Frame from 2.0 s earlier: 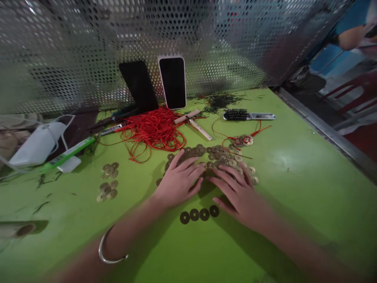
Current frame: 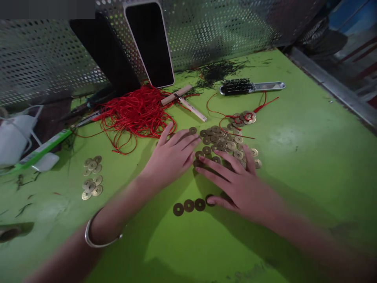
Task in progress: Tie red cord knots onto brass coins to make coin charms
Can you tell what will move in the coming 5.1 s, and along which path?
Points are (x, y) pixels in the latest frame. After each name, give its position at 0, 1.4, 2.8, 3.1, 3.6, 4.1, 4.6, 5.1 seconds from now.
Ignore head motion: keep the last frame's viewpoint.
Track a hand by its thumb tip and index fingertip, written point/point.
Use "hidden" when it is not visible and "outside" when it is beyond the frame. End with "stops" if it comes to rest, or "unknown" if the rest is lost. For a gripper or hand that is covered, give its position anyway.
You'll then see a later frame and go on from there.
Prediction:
brass coin with hole: hidden (193, 131) (193, 131) (194, 130) (193, 144) (195, 148) (195, 149) (194, 152)
left hand: (195, 152)/(201, 140) (188, 173)/(193, 159) (187, 158)/(188, 143) (190, 141)/(198, 131) (185, 156)/(196, 145) (188, 162)/(197, 154) (187, 162)/(197, 152) (188, 164)/(195, 157)
right hand: (206, 200)/(197, 170) (214, 195)/(208, 168) (206, 203)/(200, 171) (206, 204)/(201, 171) (204, 200)/(199, 164) (206, 203)/(201, 169) stops

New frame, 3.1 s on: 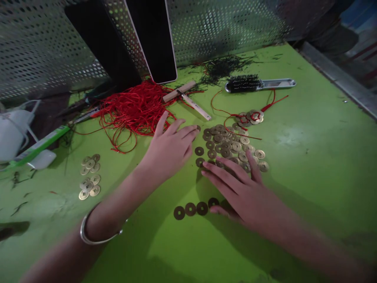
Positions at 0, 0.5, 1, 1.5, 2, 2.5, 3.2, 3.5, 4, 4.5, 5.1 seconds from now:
brass coin with hole: hidden hidden hidden hidden hidden hidden hidden (191, 170) (193, 170) (195, 177) (195, 175)
brass coin with hole: (197, 129) (196, 143) (197, 148) (197, 149) stops
left hand: (193, 141)/(201, 130) (187, 156)/(198, 145) (190, 162)/(200, 154) (189, 162)/(199, 152) (190, 165)/(198, 158) (189, 158)/(194, 151) (190, 166)/(196, 154) (187, 189)/(196, 176) (182, 188)/(193, 173) (182, 190)/(193, 178) (185, 192)/(197, 181)
right hand: (208, 207)/(203, 173) (206, 204)/(202, 165) (209, 207)/(204, 170) (210, 208)/(205, 172) (210, 209)/(205, 173) (210, 208)/(205, 173) (211, 201)/(206, 168) (217, 194)/(210, 172) (230, 189)/(222, 180) (232, 190)/(223, 179) (219, 205)/(208, 178)

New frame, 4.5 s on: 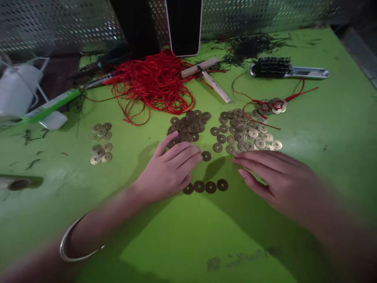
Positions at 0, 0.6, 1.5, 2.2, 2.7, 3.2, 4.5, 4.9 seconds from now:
brass coin with hole: (206, 156) (206, 155) hidden hidden hidden hidden (214, 149) (214, 150)
left hand: (191, 167)/(204, 158) (194, 170)/(207, 161) (217, 172)/(218, 141) (227, 169)/(221, 140) (229, 141)/(230, 118) (219, 142)/(213, 117) (204, 172)/(213, 155) (207, 174)/(213, 155)
right hand: (242, 172)/(234, 162) (227, 185)/(219, 159) (224, 180)/(226, 143) (225, 191)/(227, 149) (224, 180)/(227, 144) (221, 184)/(220, 150) (240, 169)/(232, 154) (234, 174)/(223, 154)

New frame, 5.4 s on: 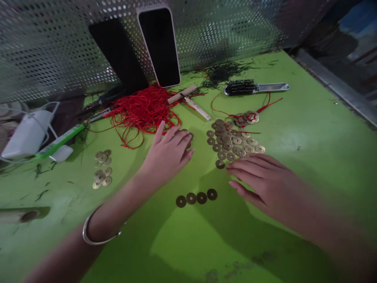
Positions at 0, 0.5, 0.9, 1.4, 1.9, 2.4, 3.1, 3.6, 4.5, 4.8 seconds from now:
brass coin with hole: hidden (241, 173) (251, 180) (241, 173) (239, 170) (226, 174) (217, 171) stops
brass coin with hole: hidden hidden hidden hidden hidden hidden hidden hidden (190, 151) (197, 162)
left hand: (194, 149)/(193, 135) (206, 187)/(207, 168) (200, 184)/(206, 173) (196, 182)/(204, 172) (204, 189)/(209, 174) (208, 194)/(210, 175) (212, 193)/(213, 167) (211, 207)/(210, 176) (197, 177)/(193, 153) (202, 190)/(203, 168)
right hand: (233, 183)/(227, 175) (252, 180)/(243, 182) (255, 185)/(247, 184) (257, 185)/(243, 180) (254, 183)/(238, 176) (238, 188)/(224, 179) (232, 189)/(218, 174) stops

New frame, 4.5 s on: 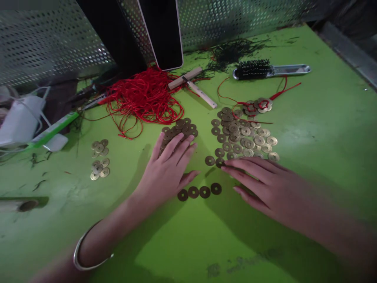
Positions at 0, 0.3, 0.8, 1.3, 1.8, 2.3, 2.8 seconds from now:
brass coin with hole: (192, 142) (200, 154) (202, 154) (202, 152) (202, 152) (204, 152) (198, 155)
left hand: (200, 170)/(196, 145) (205, 184)/(206, 160) (200, 179)/(203, 157) (203, 180)/(205, 157) (205, 179)/(205, 156) (206, 181)/(206, 156) (202, 183)/(200, 160)
right hand: (240, 185)/(224, 170) (237, 185)/(224, 170) (240, 186)/(225, 171) (243, 188)/(226, 172) (242, 188)/(225, 171) (240, 189)/(226, 171) (223, 197)/(214, 170)

